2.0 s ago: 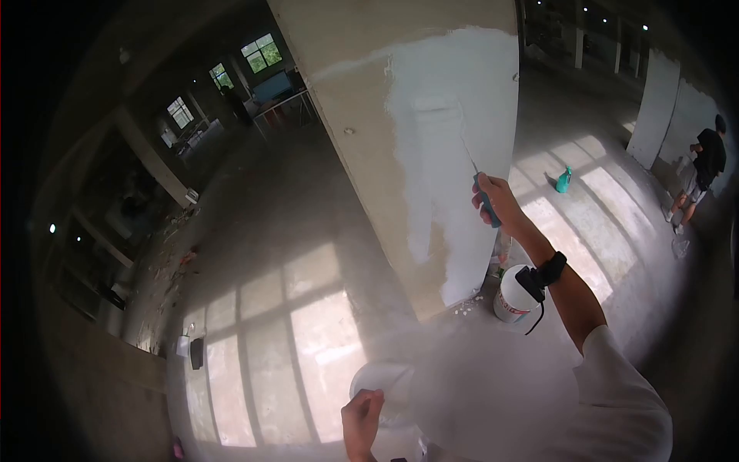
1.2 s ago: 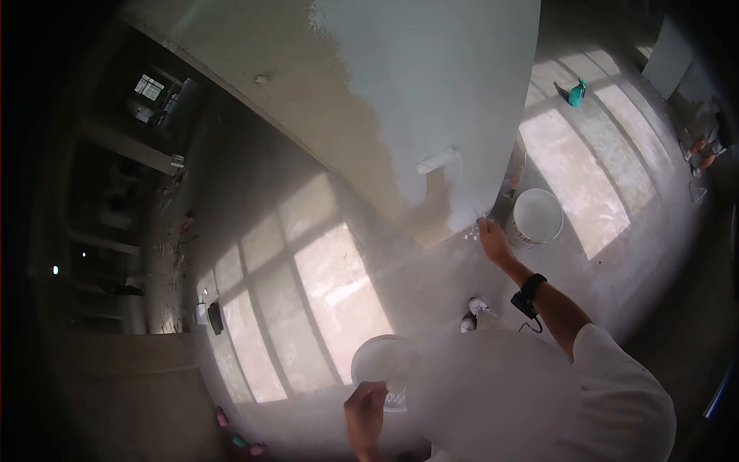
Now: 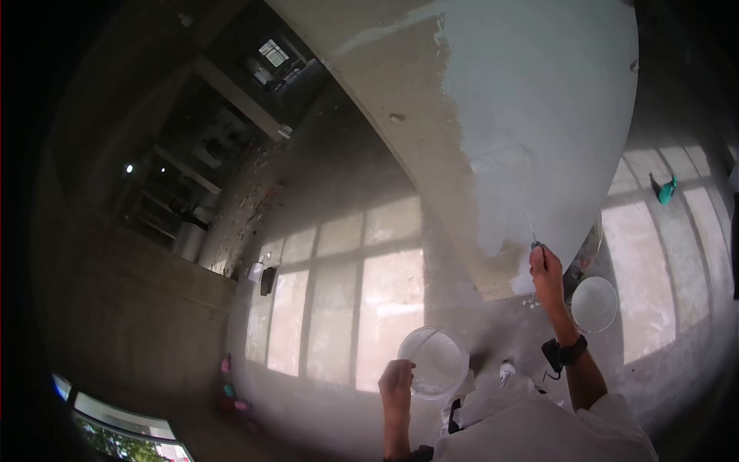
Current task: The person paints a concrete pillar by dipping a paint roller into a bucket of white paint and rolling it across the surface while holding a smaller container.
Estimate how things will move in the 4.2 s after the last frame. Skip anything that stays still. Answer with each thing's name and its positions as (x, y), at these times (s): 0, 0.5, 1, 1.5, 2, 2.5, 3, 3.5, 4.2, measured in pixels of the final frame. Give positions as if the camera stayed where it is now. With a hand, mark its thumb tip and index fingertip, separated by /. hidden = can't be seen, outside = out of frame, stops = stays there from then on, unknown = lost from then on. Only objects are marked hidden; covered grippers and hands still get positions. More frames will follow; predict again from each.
paint roller with teal handle: (528, 202) (559, 248) (601, 159) (566, 229) (546, 271) (556, 268) (532, 219) (523, 269) (522, 249)
small white paint pail: (433, 363) (428, 373) (439, 359) (454, 364) (473, 354) (469, 345) (464, 344) (453, 339) (457, 362)
left hand: (407, 363)/(413, 368) (407, 371)/(413, 373) (419, 362)/(425, 368) (427, 364)/(431, 367) (442, 352)/(445, 361) (444, 346)/(447, 356) (434, 344)/(437, 353) (427, 344)/(430, 353) (424, 362)/(429, 371)
right hand: (536, 249)/(534, 264) (560, 286)/(555, 302) (606, 206)/(602, 232) (566, 265)/(563, 275) (550, 298)/(547, 310) (560, 300)/(562, 306) (537, 262)/(536, 271) (526, 299)/(525, 306) (527, 287)/(526, 294)

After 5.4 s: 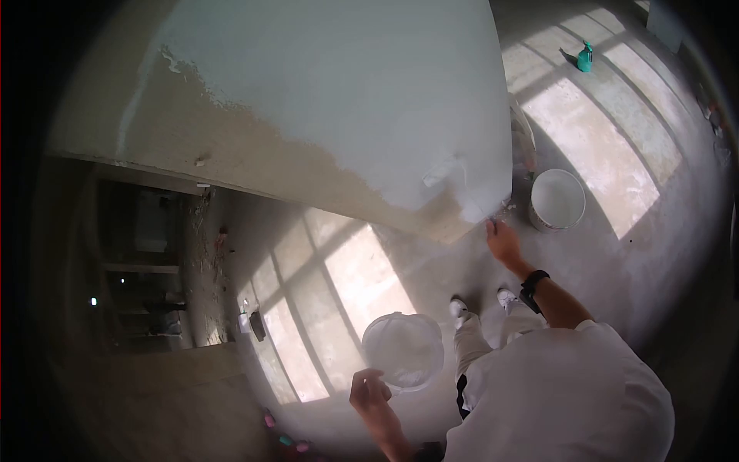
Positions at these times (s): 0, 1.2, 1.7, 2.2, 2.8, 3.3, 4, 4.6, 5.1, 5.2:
paint roller with teal handle: (472, 194) (482, 120) (473, 198) (504, 111) (463, 204) (514, 158) (422, 236) (351, 98) (348, 113) (402, 163)
small white paint pail: (403, 351) (429, 327) (427, 324) (426, 326) (425, 323) (424, 352) (389, 367) (330, 390) stops
left hand: (375, 376)/(382, 377) (393, 348)/(400, 350) (394, 343)/(401, 353) (392, 347)/(398, 352) (396, 347)/(403, 352) (385, 371)/(394, 379) (363, 383)/(372, 390) (323, 397)/(330, 401) (318, 395)/(325, 399) (316, 397)/(325, 401)
right hand: (489, 222)/(493, 226) (507, 156)/(509, 172) (492, 229)/(495, 243) (524, 149)/(523, 174) (472, 228)/(474, 251) (523, 188)/(516, 213) (443, 254)/(448, 280) (415, 168)/(452, 212) (396, 169)/(424, 206) (438, 208)/(453, 238)

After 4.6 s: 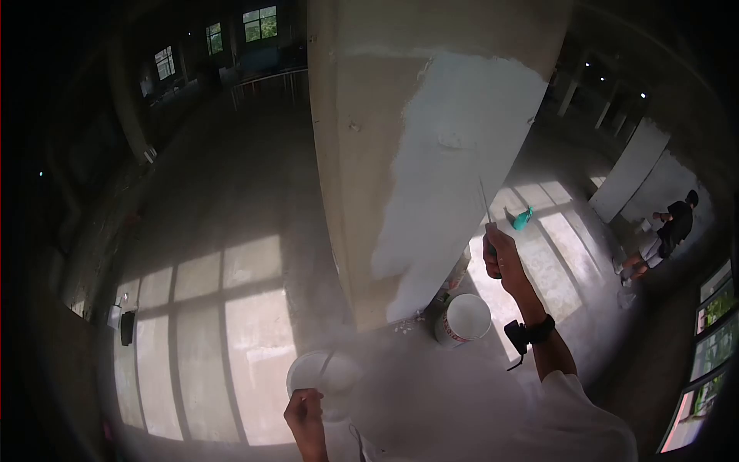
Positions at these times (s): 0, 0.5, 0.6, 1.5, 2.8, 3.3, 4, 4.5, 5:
paint roller with teal handle: (480, 185) (457, 188) (443, 229) (468, 162) (478, 125) (465, 147) (435, 179) (444, 113) (418, 216)
small white paint pail: (323, 383) (314, 391) (311, 387) (315, 386) (318, 384) (310, 378) (305, 374) (298, 379) (313, 388)
left hand: (312, 390)/(318, 397) (298, 392)/(305, 398) (296, 393)/(305, 400) (292, 393)/(301, 392) (290, 388)/(298, 391) (287, 384)/(294, 385) (282, 383)/(289, 383) (274, 385)/(282, 387) (283, 393)/(290, 395)
right hand: (492, 224)/(492, 250) (465, 225)/(464, 250) (454, 261)/(453, 282) (480, 224)/(485, 205) (490, 186)/(491, 179) (484, 209)/(486, 202) (459, 237)/(459, 233) (453, 184)/(460, 169) (435, 266)/(437, 262)

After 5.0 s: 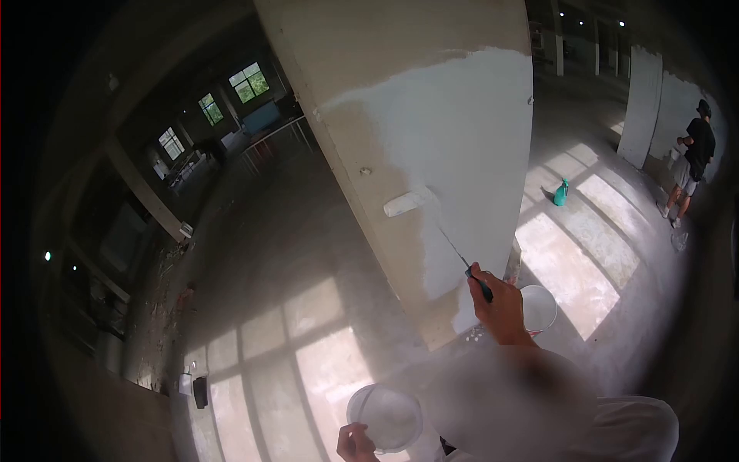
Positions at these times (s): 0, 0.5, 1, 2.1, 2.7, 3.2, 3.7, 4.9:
paint roller with teal handle: (446, 236) (440, 194) (452, 283) (466, 280) (465, 292) (509, 178) (480, 210) (535, 215)
small white paint pail: (385, 417) (371, 421) (376, 432) (385, 416) (385, 417) (393, 414) (391, 407) (479, 391)
left hand: (357, 426)/(363, 427) (350, 429)/(358, 429) (347, 441)/(356, 441) (355, 426)/(365, 433) (354, 428)/(365, 435) (361, 418)/(370, 425) (360, 415)/(368, 423) (447, 403)/(453, 413)
right hand: (474, 279)/(475, 274) (480, 243)/(482, 230) (471, 315)/(474, 308) (486, 296)/(489, 289) (480, 299)/(484, 294) (551, 197)/(551, 185) (486, 248)/(484, 255) (556, 233)/(554, 252)

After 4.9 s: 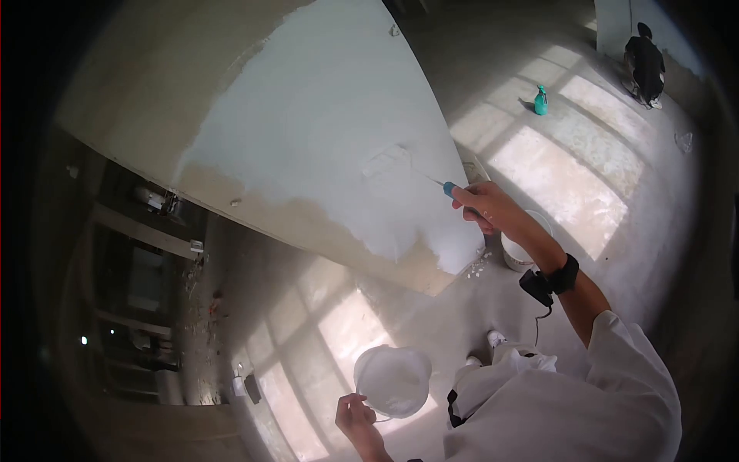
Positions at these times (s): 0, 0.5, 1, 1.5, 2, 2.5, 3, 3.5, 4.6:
paint roller with teal handle: (420, 173) (415, 127) (461, 208) (464, 206) (349, 138) (410, 207) (447, 267) (430, 230) (465, 228)
small white paint pail: (393, 380) (393, 394) (406, 365) (416, 373) (383, 382) (371, 393) (402, 383) (360, 386) (421, 350)
left hand: (354, 394)/(362, 403) (352, 406)/(361, 409) (370, 379)/(376, 384) (375, 384)/(383, 390) (357, 400)/(365, 404) (362, 405)/(368, 410) (390, 394)/(392, 398) (354, 399)/(359, 407) (403, 359)/(404, 367)
right hand: (454, 191)/(463, 212) (453, 161)/(456, 160) (485, 234)/(491, 242) (490, 231)/(496, 240) (397, 173)/(411, 191) (431, 244)/(438, 259) (460, 279)/(469, 292) (453, 249)/(467, 265) (477, 248)/(483, 258)

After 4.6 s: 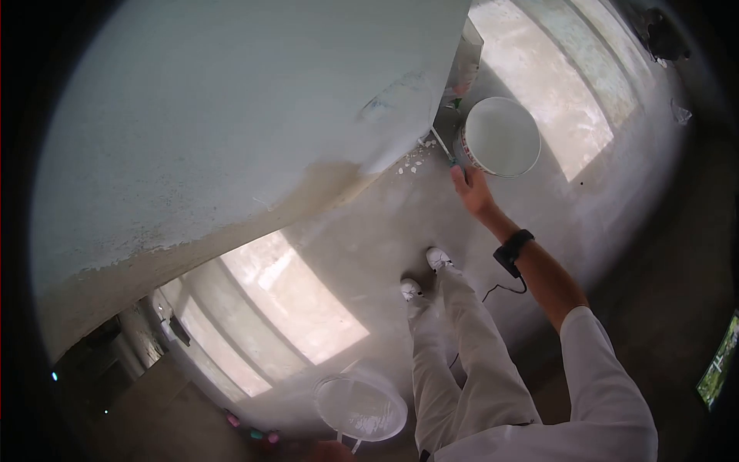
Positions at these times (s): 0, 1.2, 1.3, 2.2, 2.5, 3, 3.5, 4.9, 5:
paint roller with teal handle: (428, 121) (361, 215) (372, 206) hidden hidden hidden hidden hidden hidden
small white paint pail: (360, 407) (372, 394) (365, 397) outside outside outside outside outside outside
left hand: (337, 445)/(342, 450) (341, 430)/(341, 434) (335, 435)/(337, 440) outside outside outside outside outside outside
right hand: (452, 166)/(458, 185) (380, 253)/(382, 288) (388, 242)/(388, 279) unknown

